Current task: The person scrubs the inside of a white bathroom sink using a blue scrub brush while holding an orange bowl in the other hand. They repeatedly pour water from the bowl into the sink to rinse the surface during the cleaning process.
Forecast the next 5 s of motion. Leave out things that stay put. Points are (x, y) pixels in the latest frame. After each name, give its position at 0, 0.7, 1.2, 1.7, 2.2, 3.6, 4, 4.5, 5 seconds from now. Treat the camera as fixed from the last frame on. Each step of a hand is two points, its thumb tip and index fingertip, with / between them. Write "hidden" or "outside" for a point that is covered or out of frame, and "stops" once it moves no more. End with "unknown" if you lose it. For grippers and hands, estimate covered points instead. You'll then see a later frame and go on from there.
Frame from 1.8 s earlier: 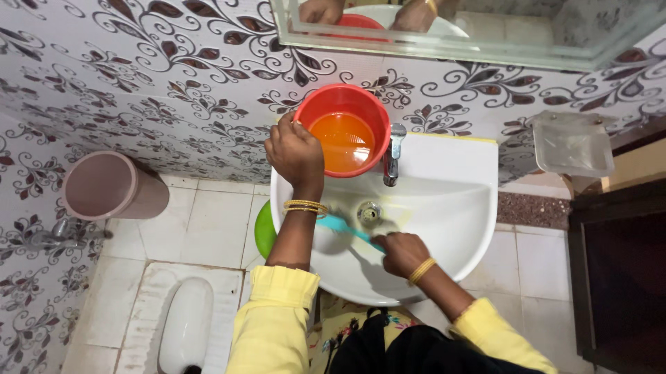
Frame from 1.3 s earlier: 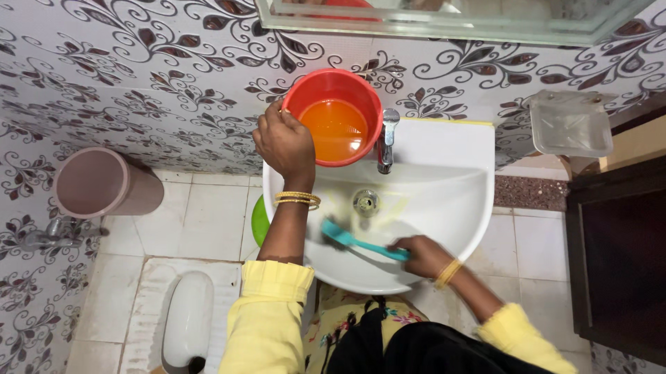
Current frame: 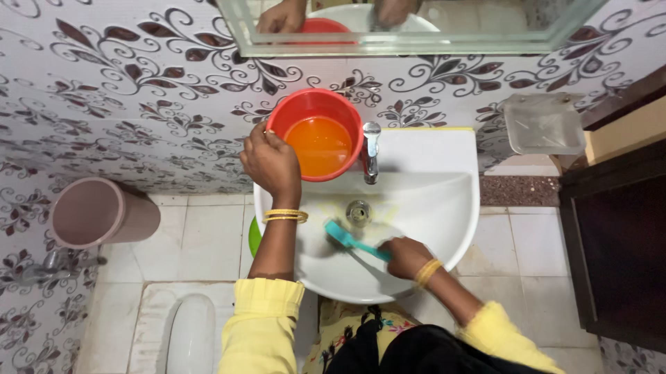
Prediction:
turquoise scrub brush: (357, 244) (413, 240) (391, 228) (368, 258) (393, 231) (390, 268) (382, 265) (359, 251) (337, 219)
right hand: (398, 264)/(381, 255) (441, 269)/(427, 254) (396, 242)/(399, 232) (366, 300)/(364, 288) (366, 265)/(373, 260) (414, 305)/(413, 291) (406, 285)/(402, 276) (379, 273)/(372, 264) (348, 246)/(347, 238)

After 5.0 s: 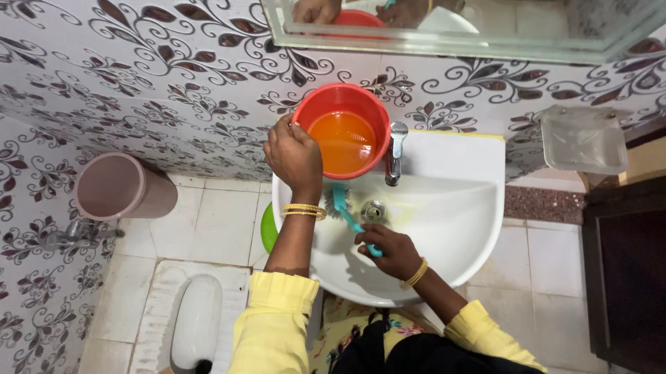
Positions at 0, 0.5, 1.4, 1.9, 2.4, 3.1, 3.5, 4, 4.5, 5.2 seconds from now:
turquoise scrub brush: (352, 221) (376, 260) (416, 238) (408, 242) (401, 250) (382, 268) (366, 255) (369, 233) (377, 267) (408, 260)
right hand: (360, 250)/(360, 242) (374, 291)/(378, 283) (396, 274)/(399, 263) (393, 276)/(394, 268) (418, 279)/(408, 273) (397, 287)/(396, 284) (389, 278)/(381, 274) (382, 260)/(373, 253) (399, 298)/(385, 290) (425, 296)/(410, 291)

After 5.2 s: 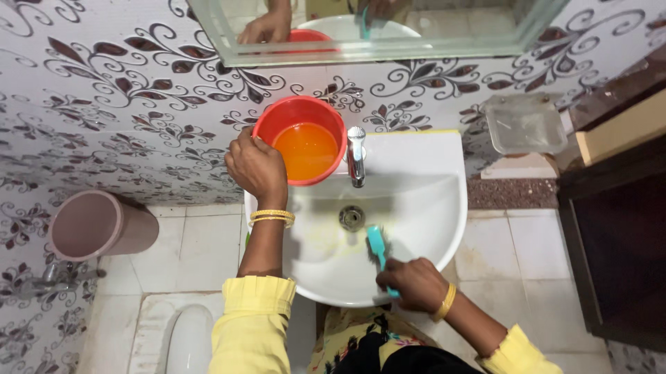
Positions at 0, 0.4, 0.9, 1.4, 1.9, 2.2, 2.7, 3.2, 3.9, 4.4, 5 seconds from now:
turquoise scrub brush: (381, 258) (415, 225) (403, 228) (382, 268) (359, 262) (361, 264) (389, 227) (379, 254) (384, 243) (382, 222) (375, 254)
left hand: (257, 141)/(251, 131) (257, 151)/(250, 126) (259, 154)/(253, 129) stops
right hand: (401, 289)/(386, 287) (451, 252)/(429, 249) (428, 261)/(415, 254) (408, 281)/(399, 279) (368, 287)/(374, 280) (349, 293)/(359, 285) (369, 269)/(369, 260) (371, 290)/(369, 279) (367, 285)/(368, 272) (398, 266)/(394, 259) (399, 273)/(393, 274)

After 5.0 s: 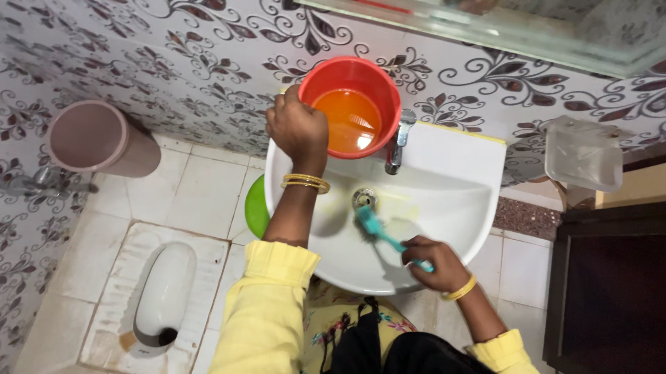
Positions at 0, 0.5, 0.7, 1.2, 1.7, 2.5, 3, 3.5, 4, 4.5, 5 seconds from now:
turquoise scrub brush: (391, 241) (382, 240) (406, 241) (397, 243) (400, 239) (412, 224) (395, 208) (391, 211) (407, 239) (367, 255) (374, 251)
right hand: (412, 267)/(405, 265) (411, 254)/(400, 249) (438, 248)/(427, 244) (433, 251)/(419, 245) (366, 264)/(377, 262) (412, 254)/(410, 246) (422, 249)/(405, 239) (415, 245)/(403, 237) (411, 253)/(414, 254) (387, 265)/(384, 263) (403, 259)/(397, 258)

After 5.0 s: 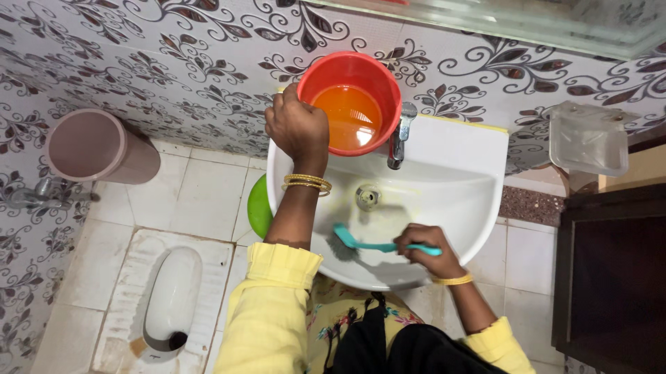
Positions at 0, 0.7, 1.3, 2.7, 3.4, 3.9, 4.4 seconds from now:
turquoise scrub brush: (379, 246) (414, 232) (403, 251) (383, 254) (381, 232) (357, 224) (350, 211)
right hand: (408, 253)/(402, 252) (417, 246)/(416, 242) (423, 256)/(423, 254) (404, 277)/(404, 271) (390, 262)/(391, 257) (368, 267)/(373, 258) (366, 250)/(371, 243)

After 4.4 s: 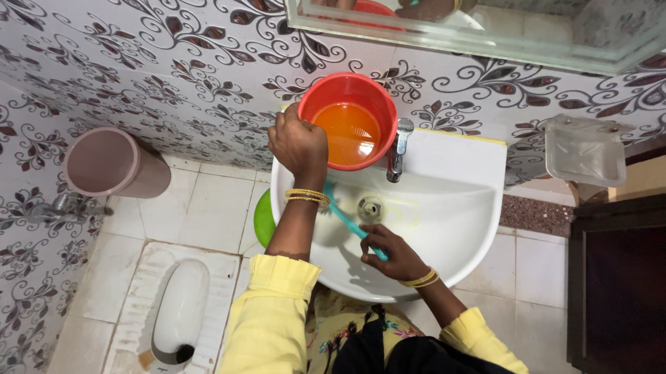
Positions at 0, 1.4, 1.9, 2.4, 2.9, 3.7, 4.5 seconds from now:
turquoise scrub brush: (351, 224) (352, 224) (394, 258) (408, 237) (430, 235) (391, 207) (415, 258)
right hand: (366, 263)/(371, 256) (352, 261)/(353, 254) (376, 295)/(384, 289) (371, 269)/(379, 263) (451, 264)/(440, 255) (428, 230)/(409, 218) (442, 277)/(441, 263)

